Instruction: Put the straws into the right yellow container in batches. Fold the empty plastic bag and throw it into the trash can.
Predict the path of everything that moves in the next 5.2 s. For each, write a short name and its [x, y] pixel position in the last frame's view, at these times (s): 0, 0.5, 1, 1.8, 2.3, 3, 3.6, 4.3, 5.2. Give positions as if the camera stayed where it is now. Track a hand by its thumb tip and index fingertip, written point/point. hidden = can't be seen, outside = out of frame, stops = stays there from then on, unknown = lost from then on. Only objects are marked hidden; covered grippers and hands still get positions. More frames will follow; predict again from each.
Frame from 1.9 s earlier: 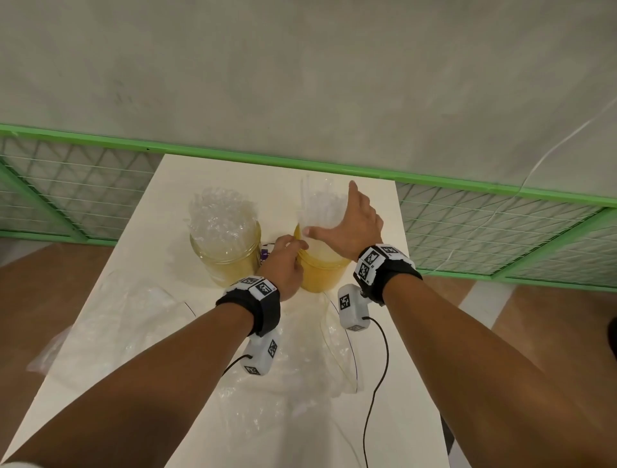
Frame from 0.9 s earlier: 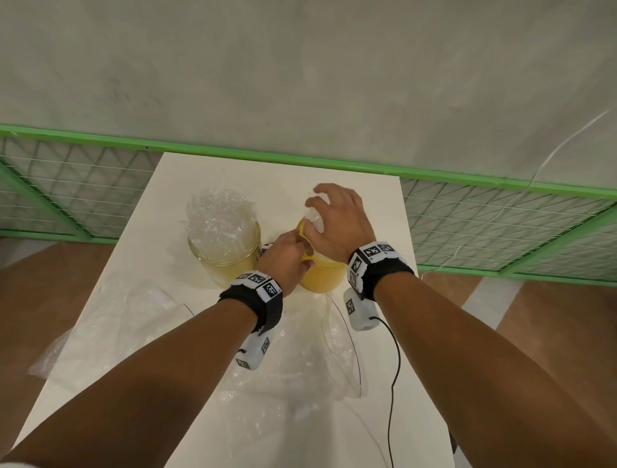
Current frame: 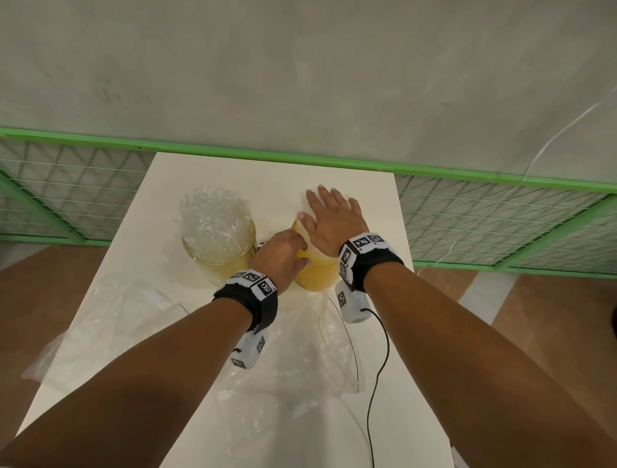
bunch of wrapped white straws: [308, 236] [309, 241] [326, 225] stops
clear plastic zip bag: [114, 325] [114, 325] [114, 325] [116, 324] [180, 355] [202, 358] [210, 349] [221, 329] [183, 361]
clear plastic zip bag: [287, 369] [287, 369] [287, 369] [324, 366] [317, 406] stops
left hand: [308, 258]/[305, 249] [305, 257]/[303, 244] [261, 318]/[262, 311] [204, 320]/[201, 292] [188, 313]/[199, 295] [195, 302]/[203, 306] [202, 321]/[198, 305] [147, 285]/[147, 285] [204, 263]/[198, 255]
right hand: [304, 213]/[310, 192] [303, 207]/[305, 186] [283, 351]/[281, 325] [310, 358]/[301, 320] [239, 337]/[240, 320] [255, 324]/[261, 308] [250, 281]/[247, 285] [289, 271]/[282, 271] [198, 279]/[205, 271]

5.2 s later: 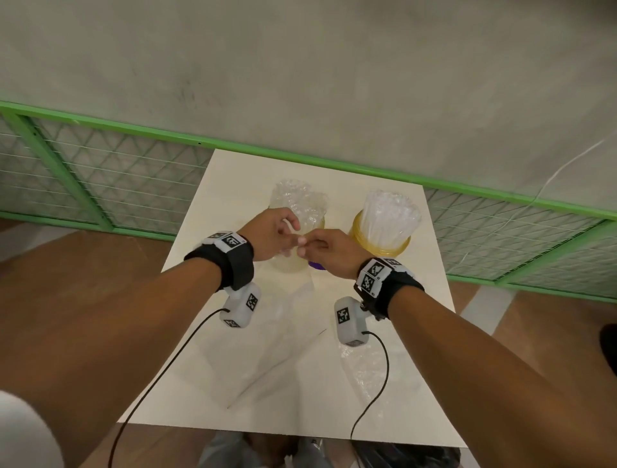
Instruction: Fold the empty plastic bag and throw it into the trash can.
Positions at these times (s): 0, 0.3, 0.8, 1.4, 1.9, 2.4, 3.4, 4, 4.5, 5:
clear plastic zip bag: [270, 323] [272, 313] [291, 296] [288, 308] [306, 296] [314, 307] [312, 311] [315, 304] [301, 310] [299, 337]
left hand: [304, 238]/[296, 232] [300, 252]/[285, 248] [256, 249]/[252, 253] [296, 242]/[288, 242] [267, 284]/[268, 283] [253, 277]/[250, 275] [256, 297]/[256, 297] [261, 296]/[258, 293] [251, 278]/[248, 273] [254, 323]/[254, 301]
right hand: [298, 251]/[299, 247] [315, 241]/[318, 243] [339, 225]/[343, 238] [303, 241]/[309, 233] [351, 238]/[343, 231] [366, 245]/[360, 251] [351, 256]/[361, 255] [362, 265]/[364, 267] [348, 291]/[358, 282] [353, 310]/[361, 298]

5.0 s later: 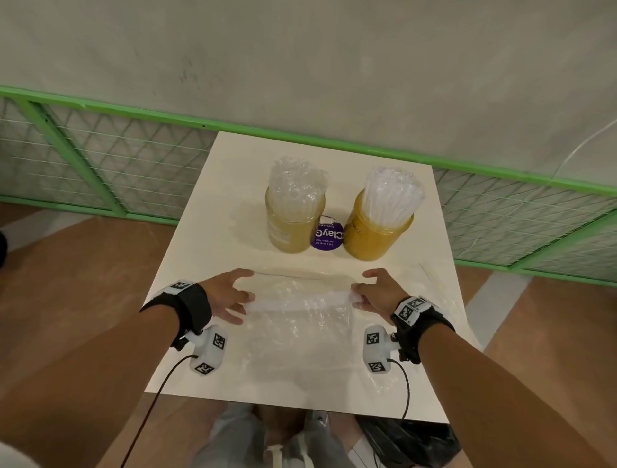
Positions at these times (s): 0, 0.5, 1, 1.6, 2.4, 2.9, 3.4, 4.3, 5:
clear plastic zip bag: [299, 314] [298, 298] [300, 293] [301, 271] [326, 245] [319, 262] [318, 285] [315, 270] [307, 271]
left hand: [253, 299]/[254, 278] [245, 266]/[248, 257] [250, 282]/[259, 261] [251, 251]/[248, 248] [301, 256]/[285, 239] [297, 254]/[296, 251] [279, 262]/[287, 255] [297, 267]/[299, 256] [268, 269]/[284, 262]
right hand: [352, 288]/[362, 277] [349, 278]/[345, 264] [362, 274]/[356, 264] [357, 273]/[360, 268] [342, 256]/[340, 252] [344, 264]/[346, 258] [350, 273]/[340, 264] [332, 271]/[340, 265] [338, 282]/[330, 273]

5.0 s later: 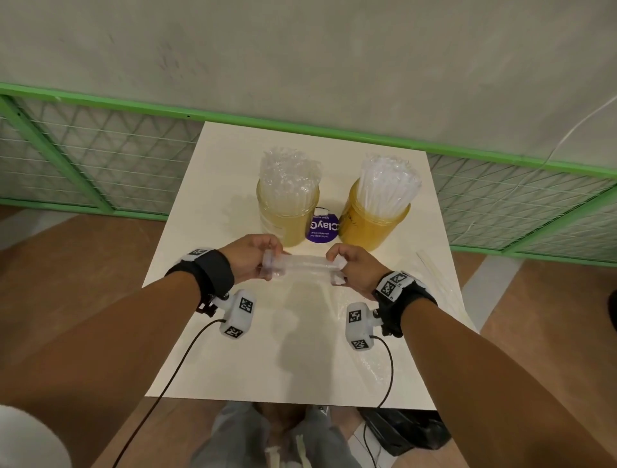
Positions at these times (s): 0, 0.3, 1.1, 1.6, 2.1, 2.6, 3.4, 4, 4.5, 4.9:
clear plastic zip bag: [304, 267] [286, 267] [269, 241] [230, 255] [208, 262] [205, 258] [413, 257] stops
clear plastic zip bag: [410, 317] [410, 317] [410, 317] [410, 317] [410, 317] [410, 317] [424, 317] [433, 320] [466, 309] [473, 303]
left hand: [262, 266]/[279, 258] [284, 274]/[275, 262] [285, 273]/[264, 273] [248, 283]/[237, 284] [240, 295]/[226, 282] [259, 282]/[249, 272] [305, 273]/[306, 256] [338, 293]/[335, 293] [332, 248]/[344, 257] [326, 235]/[326, 235]
right hand: [335, 276]/[327, 267] [315, 270]/[315, 275] [292, 268]/[310, 278] [297, 283]/[297, 291] [287, 290]/[294, 287] [316, 277]/[320, 268] [427, 279]/[438, 256] [435, 274]/[428, 271] [432, 247]/[445, 222] [442, 257]/[442, 252]

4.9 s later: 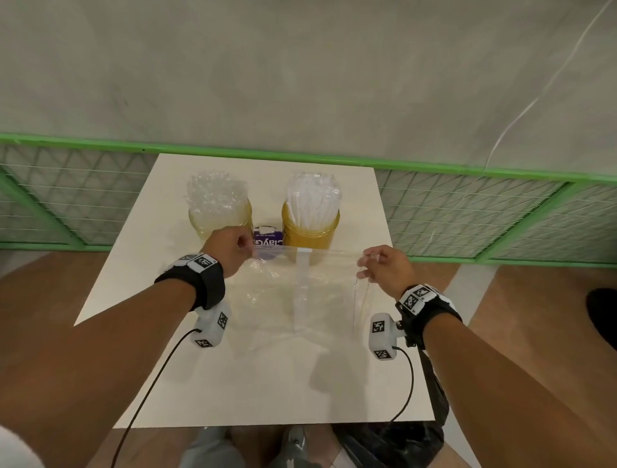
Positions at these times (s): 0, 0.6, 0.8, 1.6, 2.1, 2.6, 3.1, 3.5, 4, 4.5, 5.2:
clear plastic zip bag: [301, 291] [307, 300] [306, 301] [316, 308] [324, 294] [309, 300] [311, 307] [319, 288] [308, 295] [299, 292] [309, 286]
left hand: [251, 250]/[249, 249] [261, 248]/[252, 248] [271, 247]/[261, 248] [290, 255]/[284, 264] [259, 249]/[253, 252] [259, 242]/[257, 241] [320, 234]/[302, 219] [280, 258]/[271, 261] [265, 239]/[266, 250] [319, 257]/[303, 233] [262, 267]/[263, 267]
right hand: [368, 263]/[366, 258] [367, 262]/[380, 269] [373, 272]/[383, 273] [343, 247]/[339, 238] [378, 236]/[377, 238] [365, 240]/[363, 243] [316, 235]/[315, 233] [373, 237]/[368, 230] [379, 270]/[380, 256] [333, 240]/[334, 244] [358, 249]/[357, 257]

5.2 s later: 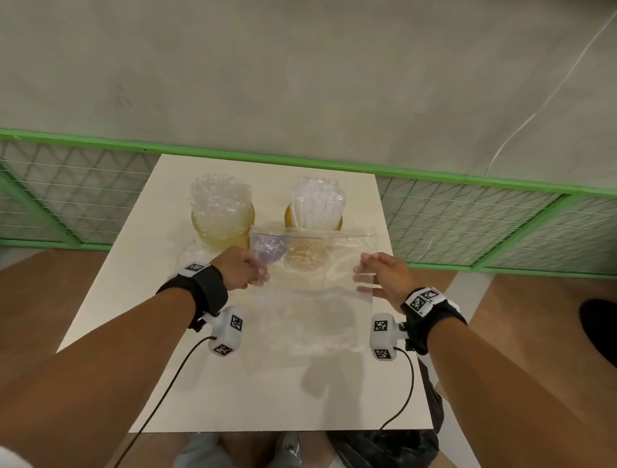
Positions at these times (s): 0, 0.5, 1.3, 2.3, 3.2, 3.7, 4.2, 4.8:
clear plastic zip bag: [311, 291] [308, 295] [305, 309] [304, 296] [317, 264] [311, 274] [317, 299] [246, 321]
left hand: [264, 271]/[266, 271] [260, 293]/[264, 285] [259, 294]/[260, 273] [278, 261]/[280, 259] [311, 271]/[291, 243] [287, 265]/[287, 266] [272, 276]/[291, 277] [222, 313]/[214, 302]
right hand: [361, 255]/[359, 264] [352, 290]/[354, 286] [356, 303]/[355, 287] [339, 306]/[342, 272] [329, 259]/[327, 254] [337, 271]/[328, 268] [347, 279]/[333, 280] [269, 307]/[275, 297]

